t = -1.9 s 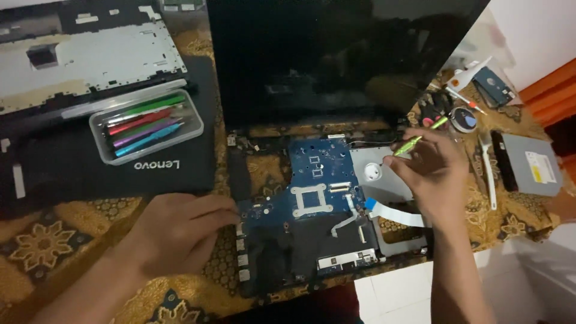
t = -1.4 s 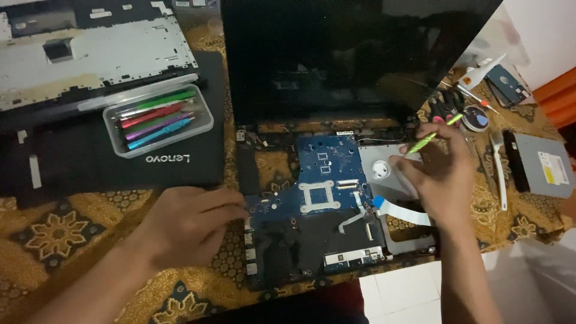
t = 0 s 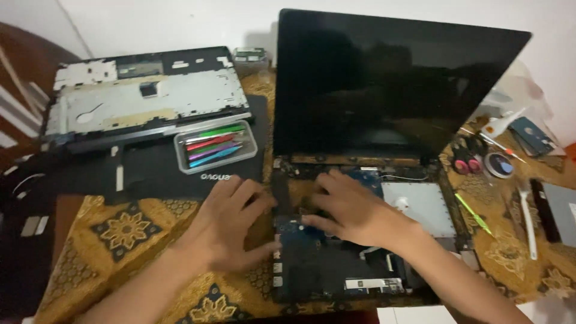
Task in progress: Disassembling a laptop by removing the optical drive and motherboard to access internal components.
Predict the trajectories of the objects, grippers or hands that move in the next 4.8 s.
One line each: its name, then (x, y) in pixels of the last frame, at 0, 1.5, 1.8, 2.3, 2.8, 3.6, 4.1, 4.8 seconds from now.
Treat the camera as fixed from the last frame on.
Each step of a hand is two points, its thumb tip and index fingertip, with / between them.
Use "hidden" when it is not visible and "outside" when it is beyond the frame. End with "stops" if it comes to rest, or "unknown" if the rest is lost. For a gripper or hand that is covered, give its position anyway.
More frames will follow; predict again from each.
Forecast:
blue laptop motherboard: (335, 248) (333, 242) (330, 244) (326, 235) (325, 235) (325, 237) (312, 227) (280, 155)
left hand: (284, 244)/(277, 201) (282, 233)/(274, 213) (281, 228)/(278, 222) (275, 228)/(267, 236) (280, 233)/(275, 237) (280, 236)/(268, 237) (260, 220)/(264, 211) (212, 183)/(201, 175)
right hand: (307, 222)/(322, 216) (304, 222)/(324, 212) (312, 215)/(323, 208) (408, 262)/(409, 258) (397, 299)/(404, 290) (395, 306)/(403, 299) (403, 304)/(407, 291) (400, 249)/(400, 239)

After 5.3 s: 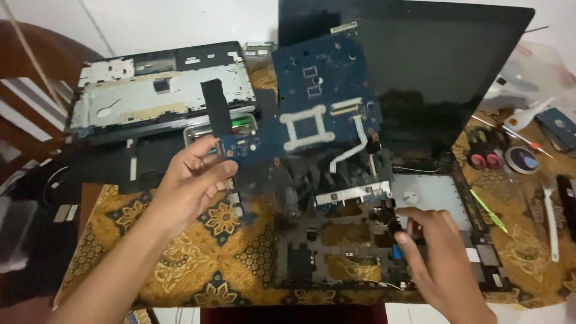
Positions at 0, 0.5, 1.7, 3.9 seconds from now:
blue laptop motherboard: (306, 140) (381, 185) (347, 238) (154, 50)
left hand: (237, 165)/(237, 154) (313, 183)/(315, 160) (314, 212)/(303, 192) (30, 64)/(21, 66)
right hand: (403, 232)/(399, 212) (438, 230)/(425, 226) (428, 243)/(422, 229) unknown

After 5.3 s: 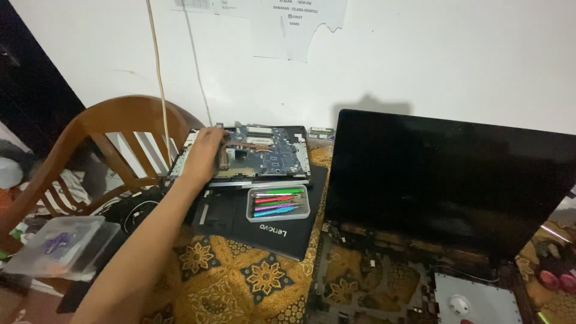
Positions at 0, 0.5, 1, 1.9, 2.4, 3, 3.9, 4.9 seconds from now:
left hand: (216, 152)/(224, 139) (218, 156)/(228, 145) (210, 146)/(223, 132) outside outside outside outside outside

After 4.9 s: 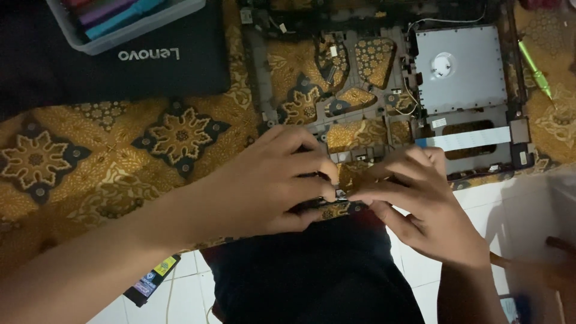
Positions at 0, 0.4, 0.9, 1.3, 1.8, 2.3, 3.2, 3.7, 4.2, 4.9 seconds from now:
left hand: (325, 216)/(326, 204) (325, 215)/(329, 205) (324, 214)/(326, 201) (325, 214)/(326, 204) (327, 219)/(317, 209) (322, 221)/(320, 203) (324, 213)/(333, 197) (325, 206)/(338, 195) (323, 204)/(339, 197) (325, 210)/(346, 198)
right hand: (365, 202)/(351, 200) (365, 200)/(349, 197) (354, 206)/(344, 196) (351, 203)/(341, 198) (349, 207)/(341, 200) (355, 203)/(341, 194) (359, 196)/(346, 191) (357, 212)/(354, 197) (371, 206)/(360, 187) (365, 208)/(358, 194)

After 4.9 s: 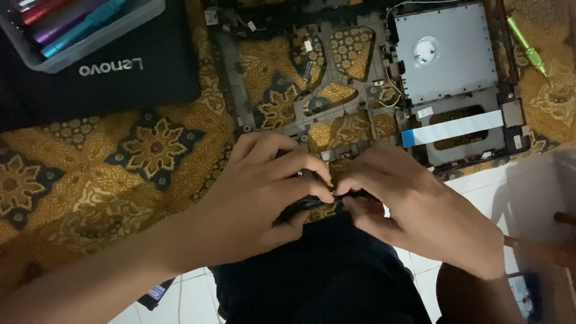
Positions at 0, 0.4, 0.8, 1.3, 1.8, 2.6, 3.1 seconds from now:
left hand: (308, 215)/(328, 202) (309, 214)/(326, 203) (306, 211)/(327, 202) (310, 213)/(329, 201) (311, 215)/(319, 195) (314, 213)/(331, 193) (324, 201)/(329, 193)
right hand: (351, 210)/(341, 197) (353, 215)/(342, 211) (351, 209)/(343, 203) (347, 206)/(332, 196) (363, 209)/(339, 188) (361, 201)/(337, 182) (369, 192)/(338, 177)

